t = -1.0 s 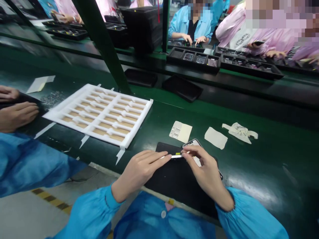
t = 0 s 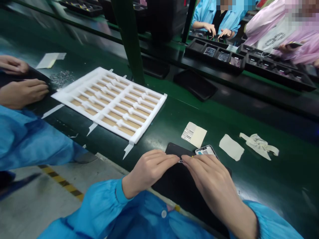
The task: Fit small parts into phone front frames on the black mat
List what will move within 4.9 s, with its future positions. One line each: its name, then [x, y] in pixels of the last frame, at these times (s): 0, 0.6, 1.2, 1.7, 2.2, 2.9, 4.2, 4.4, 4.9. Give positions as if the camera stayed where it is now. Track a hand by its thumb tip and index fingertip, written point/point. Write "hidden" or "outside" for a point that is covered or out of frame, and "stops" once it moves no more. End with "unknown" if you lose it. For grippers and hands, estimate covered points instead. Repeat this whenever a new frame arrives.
phone front frame with blue strips and yellow tab: [177, 161] [177, 163] [180, 163] [138, 118] [137, 105] [144, 101] hidden hidden hidden
phone front frame with blue strips and yellow tab: [207, 154] [207, 154] [207, 154] [207, 154] [207, 154] [233, 176] [190, 166] [196, 169] [212, 179]
left hand: [172, 163]/[180, 160] [172, 166]/[180, 164] [171, 164]/[180, 161] [132, 112]/[136, 110] [134, 102]/[133, 96] [221, 190]/[202, 156] [199, 161]/[188, 159] [202, 165]/[193, 162] [208, 183]/[210, 177]
right hand: [191, 165]/[182, 158] [188, 164]/[183, 157] [187, 178]/[180, 168] unknown

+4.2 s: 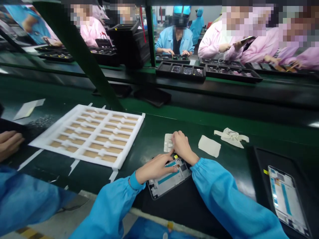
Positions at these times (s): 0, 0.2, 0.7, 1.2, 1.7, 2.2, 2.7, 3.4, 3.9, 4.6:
phone front frame with blue strips and yellow tab: [168, 178] [170, 179] [178, 184] [181, 186] [181, 188] [175, 181] [167, 179] [167, 176] [173, 181] [170, 183]
left hand: [180, 169]/[172, 170] [181, 173]/[174, 173] [185, 190]/[186, 183] [179, 188]/[181, 187] [181, 189]/[183, 188] [175, 174]/[182, 173] [174, 167]/[177, 166] [172, 166]/[176, 165] [167, 183]/[174, 175] [163, 184]/[168, 181]
right hand: [176, 137]/[173, 139] [182, 136]/[181, 138] [188, 184]/[189, 184] [192, 187]/[197, 193] [197, 196]/[186, 188] [183, 154]/[180, 154] [170, 141]/[168, 143] [177, 135]/[180, 136] [181, 176]/[181, 172] [174, 182]/[168, 183]

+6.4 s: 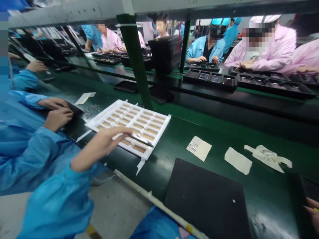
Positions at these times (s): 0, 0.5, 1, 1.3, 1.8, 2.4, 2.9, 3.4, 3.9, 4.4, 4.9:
phone front frame with blue strips and yellow tab: [137, 138] [118, 120] hidden hidden hidden hidden hidden hidden hidden hidden hidden
phone front frame with blue strips and yellow tab: outside outside outside outside [239, 200] [191, 195] [190, 191] [194, 180] [194, 180] [195, 181] [197, 180]
shallow black plastic tray: [307, 199] [307, 199] [307, 199] [307, 199] [307, 199] outside [191, 99] stops
left hand: [128, 135]/[132, 132] [114, 111]/[114, 112] unknown

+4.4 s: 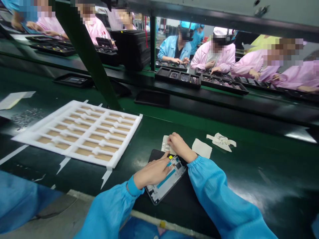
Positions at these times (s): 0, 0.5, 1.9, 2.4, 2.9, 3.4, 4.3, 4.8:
phone front frame with blue strips and yellow tab: [165, 179] [168, 179] [186, 184] [187, 184] [178, 179] [163, 176] [165, 176] [170, 183]
left hand: [173, 168]/[172, 168] [174, 167]/[175, 168] [180, 184]/[185, 183] [181, 184]/[184, 184] [177, 181]/[183, 180] [171, 166]/[173, 166] [169, 168]/[173, 168] [165, 187]/[175, 183]
right hand: [169, 143]/[169, 144] [177, 134]/[180, 135] [194, 186]/[195, 188] [196, 189]/[192, 187] [194, 181]/[186, 177] [166, 142]/[164, 145] [181, 141]/[183, 142] [185, 176]/[183, 176]

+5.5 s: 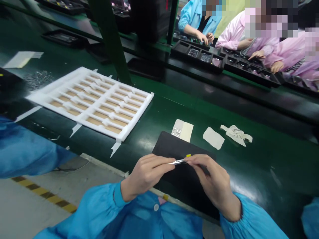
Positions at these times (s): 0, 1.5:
right hand: [192, 165]/[189, 164] [184, 176]/[176, 170]

